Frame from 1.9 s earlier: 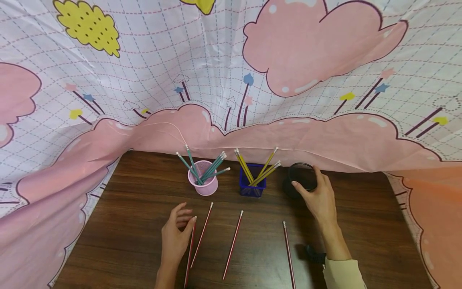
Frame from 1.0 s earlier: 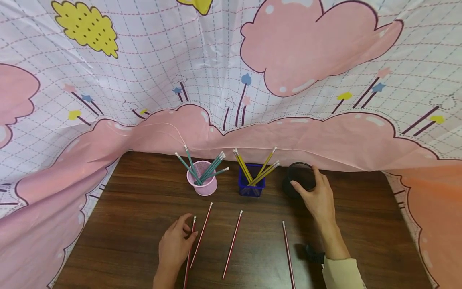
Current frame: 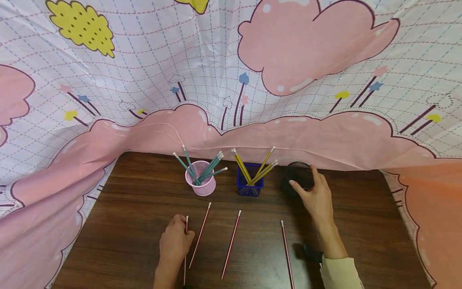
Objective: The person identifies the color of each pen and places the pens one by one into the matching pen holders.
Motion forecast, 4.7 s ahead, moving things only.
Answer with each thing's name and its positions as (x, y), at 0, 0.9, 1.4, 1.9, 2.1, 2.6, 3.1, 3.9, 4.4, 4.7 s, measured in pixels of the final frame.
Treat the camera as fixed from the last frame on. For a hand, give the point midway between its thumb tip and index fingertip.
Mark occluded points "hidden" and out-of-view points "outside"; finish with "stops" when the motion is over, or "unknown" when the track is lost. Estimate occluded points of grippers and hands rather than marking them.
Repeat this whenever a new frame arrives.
red pencil with white eraser: (186, 251) (194, 241) (215, 224) (224, 219) (231, 214) (248, 203) (257, 193) (273, 179) (278, 169) (280, 165)
left hand: (191, 225) (201, 210) (220, 194) (229, 191) (236, 187) (252, 177) (261, 167) (276, 153) (280, 144) (279, 141)

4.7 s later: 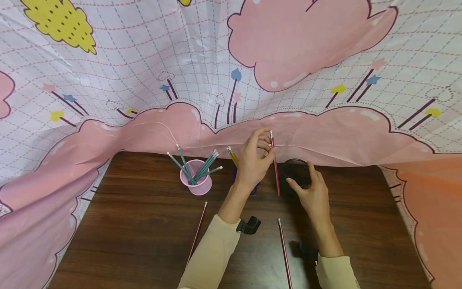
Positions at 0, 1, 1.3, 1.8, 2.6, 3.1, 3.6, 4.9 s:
red pencil with white eraser: (276, 164) (280, 153) (285, 165) stops
left hand: (275, 139) (274, 131) (280, 135) (277, 136) (263, 157) (250, 171) (241, 179) (218, 201)

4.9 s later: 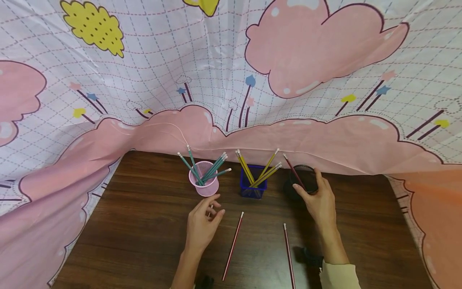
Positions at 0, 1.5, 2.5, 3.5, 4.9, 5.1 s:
red pencil with white eraser: (206, 231) (206, 231) (204, 225) (210, 232) (236, 212) (240, 206)
left hand: (225, 202) (212, 215) (211, 218) (220, 210) (242, 189) (245, 185)

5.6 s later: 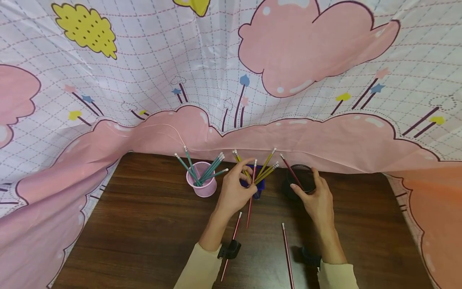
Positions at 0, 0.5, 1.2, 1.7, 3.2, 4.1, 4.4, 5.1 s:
red pencil with white eraser: (251, 195) (257, 183) (278, 169) (292, 156) (290, 169) stops
left hand: (256, 172) (260, 162) (281, 151) (296, 139) (297, 145) (269, 163) (263, 168) (250, 186)

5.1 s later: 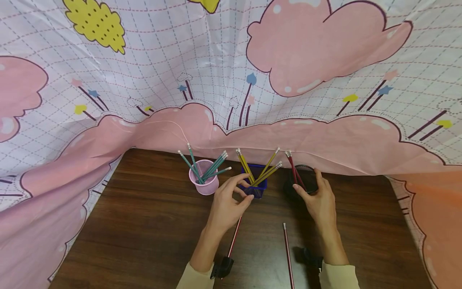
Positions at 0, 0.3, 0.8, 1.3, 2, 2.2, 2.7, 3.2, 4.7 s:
red pencil with white eraser: (233, 244) (233, 244) (233, 244) (233, 244) (233, 244) (233, 244) (229, 245) (231, 246) (258, 216)
left hand: (254, 185) (248, 190) (242, 197) (240, 202) (239, 212) (241, 216) (240, 220) (243, 221) (265, 195)

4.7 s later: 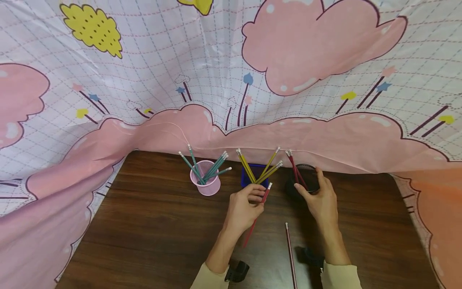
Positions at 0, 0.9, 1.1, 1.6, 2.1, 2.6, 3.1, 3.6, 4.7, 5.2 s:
red pencil with white eraser: (258, 216) (270, 198) (277, 196) (286, 186) (291, 172) (295, 160) (300, 163) (296, 167) stops
left hand: (265, 195) (281, 181) (286, 178) (294, 168) (300, 155) (299, 145) (303, 148) (306, 149) (305, 172) (301, 180)
right hand: (308, 175) (309, 175) (309, 175) (309, 175) (309, 175) (309, 175) (308, 175) (308, 176) (315, 182) (317, 187)

